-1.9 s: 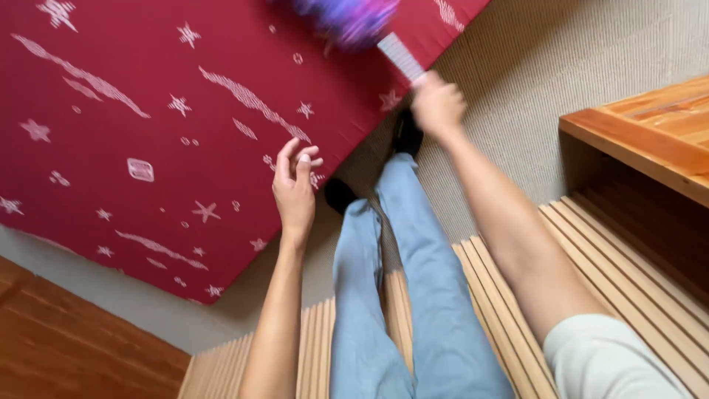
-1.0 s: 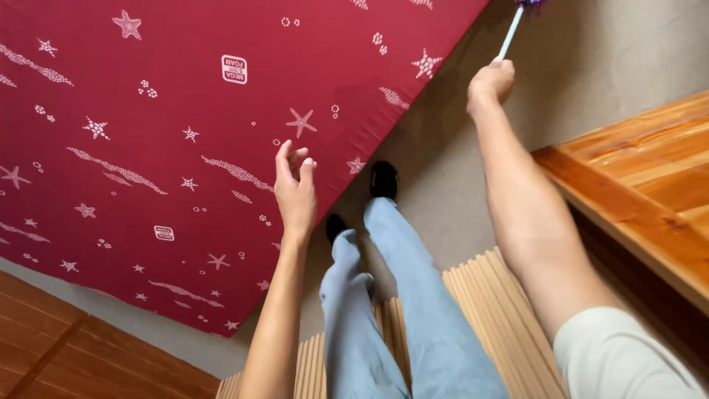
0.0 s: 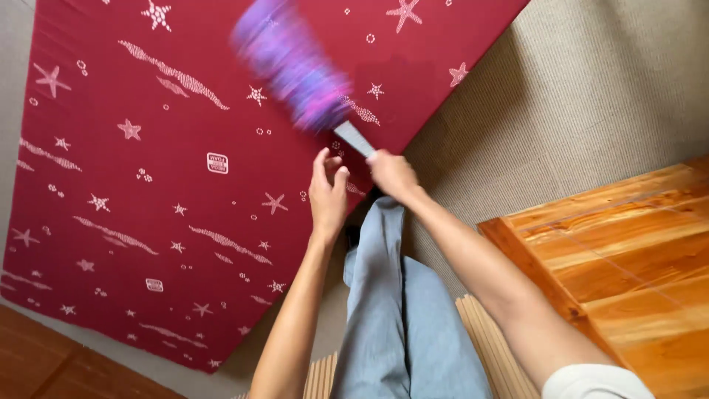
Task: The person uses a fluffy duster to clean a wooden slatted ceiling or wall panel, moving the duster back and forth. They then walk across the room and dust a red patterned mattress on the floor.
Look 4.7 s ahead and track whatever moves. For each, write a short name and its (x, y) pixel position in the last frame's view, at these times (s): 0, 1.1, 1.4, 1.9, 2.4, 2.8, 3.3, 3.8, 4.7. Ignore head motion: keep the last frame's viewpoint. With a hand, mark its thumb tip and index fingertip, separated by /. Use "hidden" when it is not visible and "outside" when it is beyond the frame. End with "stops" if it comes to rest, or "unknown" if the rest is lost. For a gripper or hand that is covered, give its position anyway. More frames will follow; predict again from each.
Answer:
fluffy purple duster: (299, 75) outside outside outside (300, 207) (336, 1) outside outside outside
left hand: (343, 173)/(326, 151) (336, 117)/(309, 115) (437, 52)/(401, 53) (459, 158)/(422, 143) (390, 320)/(343, 303) (397, 52)/(373, 62) outside outside unknown
right hand: (379, 163)/(383, 170) outside outside outside outside outside outside outside unknown

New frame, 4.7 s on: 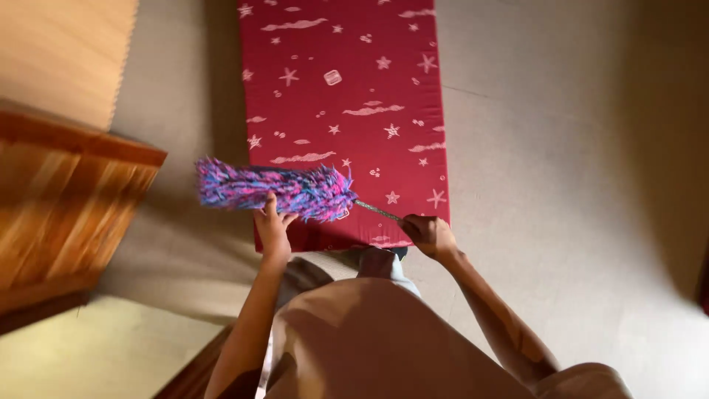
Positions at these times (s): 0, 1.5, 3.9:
fluffy purple duster: (290, 192) (366, 246) (352, 150)
left hand: (270, 190)/(261, 193) (367, 262)/(353, 269) (382, 147)/(373, 144)
right hand: (402, 225)/(403, 223) (442, 260)/(452, 261) (410, 131)/(408, 136)

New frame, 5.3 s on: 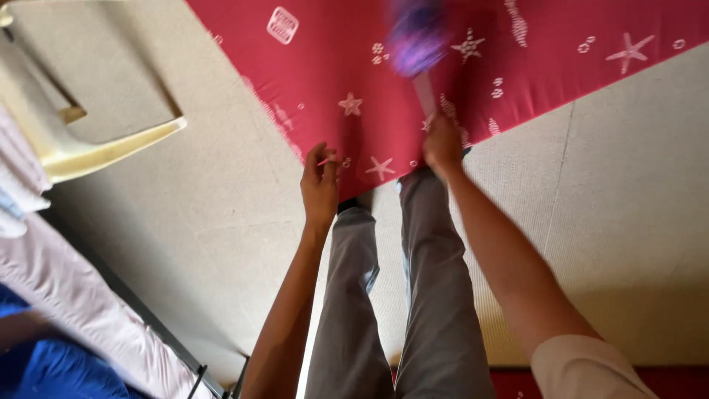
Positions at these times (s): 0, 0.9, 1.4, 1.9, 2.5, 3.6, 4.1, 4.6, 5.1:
fluffy purple duster: (417, 35) (245, 162) (327, 122) (611, 143) (587, 49) outside outside outside outside
left hand: (331, 161)/(325, 144) (266, 221)/(265, 209) (284, 230)/(284, 218) (406, 174)/(410, 159) (542, 139)/(546, 120) outside outside outside outside
right hand: (438, 119)/(432, 130) (335, 173)/(345, 178) (380, 198)/(398, 202) (541, 168)/(553, 164) (573, 149)/(569, 152) outside outside outside outside

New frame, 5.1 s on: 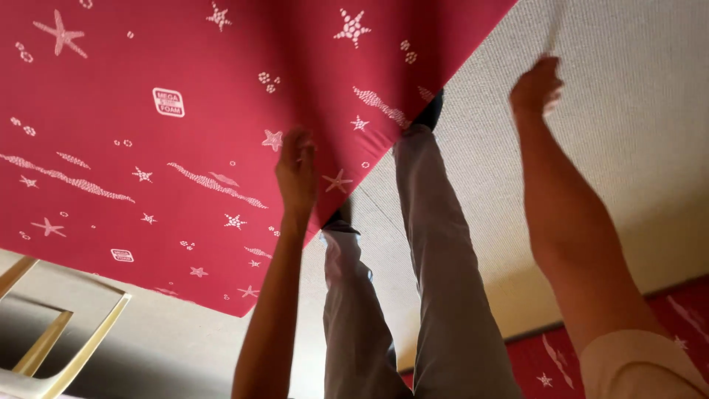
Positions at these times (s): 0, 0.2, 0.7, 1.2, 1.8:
fluffy purple duster: (555, 28) outside outside outside outside
left hand: (306, 150)/(304, 131) (372, 111)/(364, 91) (347, 38)/(331, 14) (378, 9)/outside (347, 104)/(325, 87)
right hand: (541, 60)/(532, 65) (538, 58)/(531, 63) outside outside (565, 21)/(574, 13)

